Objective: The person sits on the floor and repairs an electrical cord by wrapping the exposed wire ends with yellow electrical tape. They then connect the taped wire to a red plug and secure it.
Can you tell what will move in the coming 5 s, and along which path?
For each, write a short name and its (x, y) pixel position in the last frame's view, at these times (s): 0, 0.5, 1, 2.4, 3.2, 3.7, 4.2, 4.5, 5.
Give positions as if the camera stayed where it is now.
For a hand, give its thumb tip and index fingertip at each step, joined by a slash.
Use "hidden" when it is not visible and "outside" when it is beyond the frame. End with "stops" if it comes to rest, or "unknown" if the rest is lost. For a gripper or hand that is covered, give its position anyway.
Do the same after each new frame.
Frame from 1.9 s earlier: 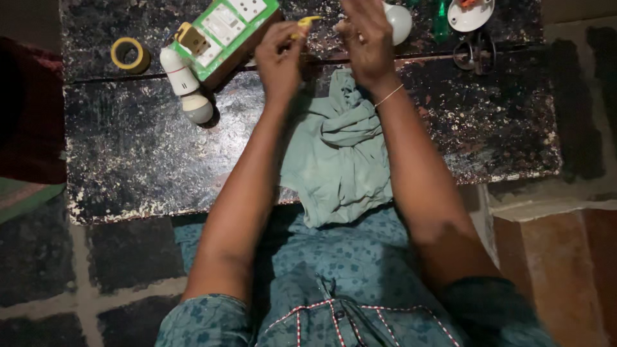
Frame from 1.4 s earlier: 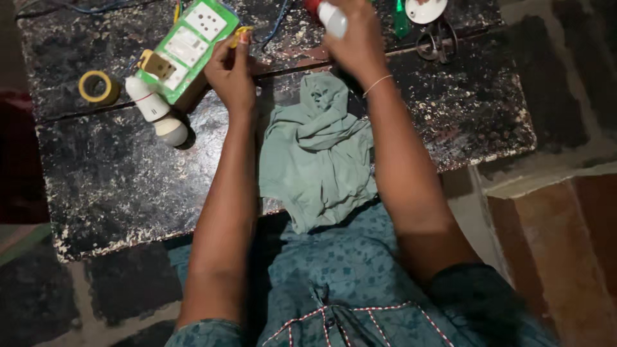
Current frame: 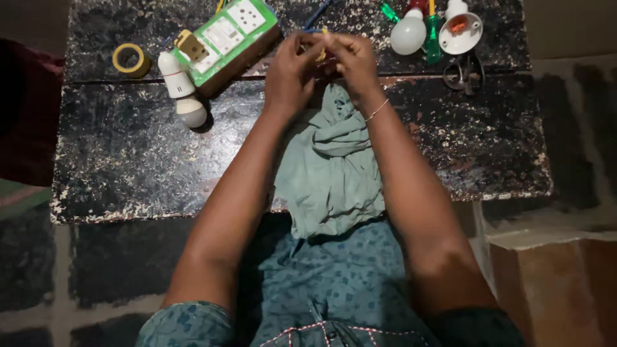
blue electrical wire: (317, 16) (317, 16) outside hidden hidden hidden hidden hidden hidden
left hand: (311, 72)/(328, 40) (302, 33)/(299, 13) (314, 48)/(325, 27) (327, 27)/(327, 34) (322, 30)/(325, 32) (323, 36)/(323, 35) (320, 29)/(322, 33) (318, 32)/(315, 37) (315, 33)/(311, 42)
right hand: (328, 39)/(318, 39) (349, 25)/(334, 39) (314, 49)/(321, 47) (327, 48)/(335, 40) (335, 32)/(337, 42) (340, 33)/(339, 38) (335, 34)/(337, 28) (324, 34)/(325, 30) (321, 51)/(326, 47)

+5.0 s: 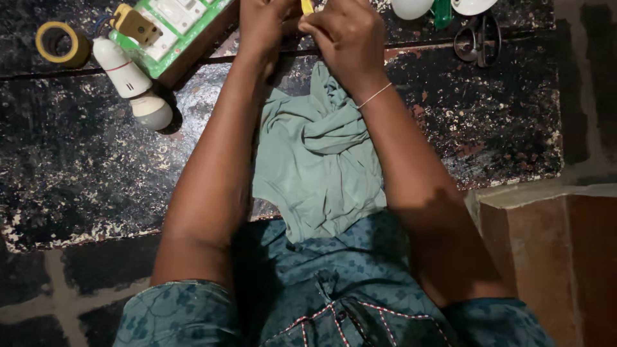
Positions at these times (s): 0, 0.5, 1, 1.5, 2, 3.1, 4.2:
strip of yellow electrical tape: (307, 7) (321, 12) (320, 1) outside outside hidden (341, 2)
left hand: outside/(287, 5) outside outside/(308, 3) outside outside outside outside
right hand: (304, 26)/(310, 20) (320, 4)/outside (337, 2)/outside (351, 10)/outside (325, 4)/outside (321, 9)/(320, 1) outside

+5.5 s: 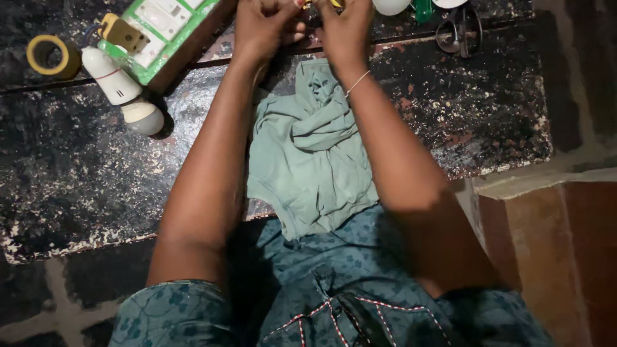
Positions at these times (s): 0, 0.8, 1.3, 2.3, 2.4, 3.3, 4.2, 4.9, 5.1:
strip of yellow electrical tape: (334, 4) (314, 0) (306, 1) outside outside outside outside outside outside
left hand: (297, 0)/(297, 12) outside/(302, 4) (293, 3)/(298, 8) outside outside outside (280, 1)/outside outside outside
right hand: outside outside outside outside outside outside (301, 0)/outside outside/(305, 4) (300, 3)/outside

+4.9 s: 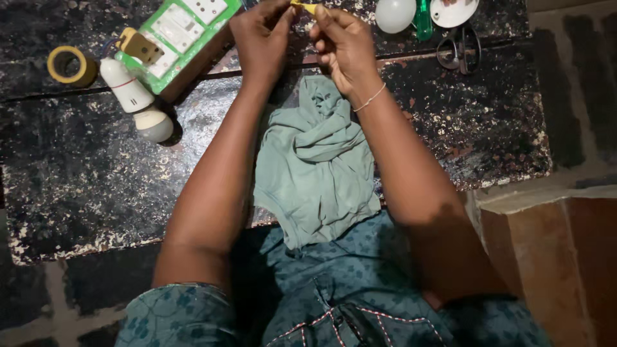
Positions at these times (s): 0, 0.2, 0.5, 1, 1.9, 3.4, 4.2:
strip of yellow electrical tape: (308, 7) (307, 10) (293, 20) (311, 9) (316, 3) (317, 9) (298, 5)
left hand: (290, 8)/outside (286, 6)/outside outside (300, 11)/outside (306, 7)/outside (306, 9)/(300, 7) outside/(291, 11)
right hand: (321, 11)/(314, 18) (311, 18)/(309, 7) (338, 3)/(316, 4) (302, 18)/(309, 1) (319, 7)/(320, 3) (315, 6)/(309, 7) (303, 6)/(301, 2)

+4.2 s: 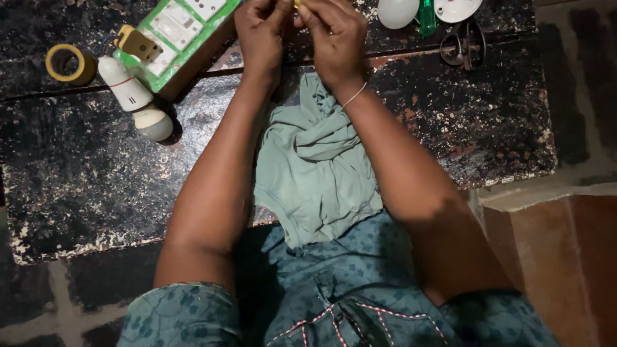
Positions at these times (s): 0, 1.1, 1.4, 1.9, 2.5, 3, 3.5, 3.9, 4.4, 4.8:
strip of yellow electrical tape: (297, 4) (314, 3) outside (310, 4) (301, 2) (305, 6) (312, 4) (300, 6) (307, 7) (309, 3)
left hand: outside/(290, 10) (301, 7)/outside (296, 2)/outside (303, 9)/outside (300, 9)/outside (302, 12)/(300, 8) (310, 15)/(306, 1) (302, 14)/(292, 3) (303, 14)/(295, 5) (302, 8)/(297, 1)
right hand: (302, 5)/(300, 1) outside outside (306, 12)/outside (311, 14)/outside (313, 13)/outside (321, 3)/outside (307, 10)/outside (310, 12)/outside (310, 7)/outside

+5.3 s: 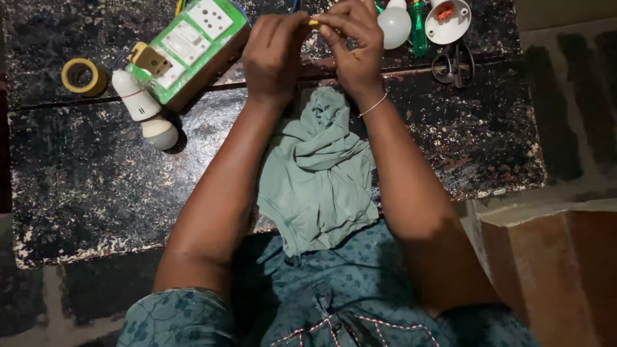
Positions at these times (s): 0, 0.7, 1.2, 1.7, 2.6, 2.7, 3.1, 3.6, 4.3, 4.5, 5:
strip of yellow electrical tape: (313, 22) (319, 16) (316, 20) (316, 16) (299, 20) (299, 17) (291, 21) (296, 24) (313, 19) (322, 12) (311, 9)
blue electrical wire: (296, 6) (309, 35) (317, 51) (315, 53) (308, 54) (309, 54) (299, 71) (304, 71) (312, 79) (320, 68) (317, 69)
left hand: (307, 24)/(302, 16) (308, 25)/(307, 15) (317, 37)/(304, 21) (312, 32)/(300, 1) (301, 24)/(297, 18) (299, 20)/(295, 13) (285, 11)/(285, 4) (289, 15)/(292, 6) (302, 21)/(307, 8) (318, 39)/(312, 8) (293, 27)/outside
right hand: (318, 28)/(317, 19) (325, 26)/(326, 17) (319, 26)/(321, 17) (319, 22)/(321, 12) (307, 25)/(305, 13) (305, 22)/(304, 12) (296, 29)/(295, 17) (301, 35)/(304, 23) (324, 16)/(324, 8) (333, 11)/(333, 2) (346, 1)/outside

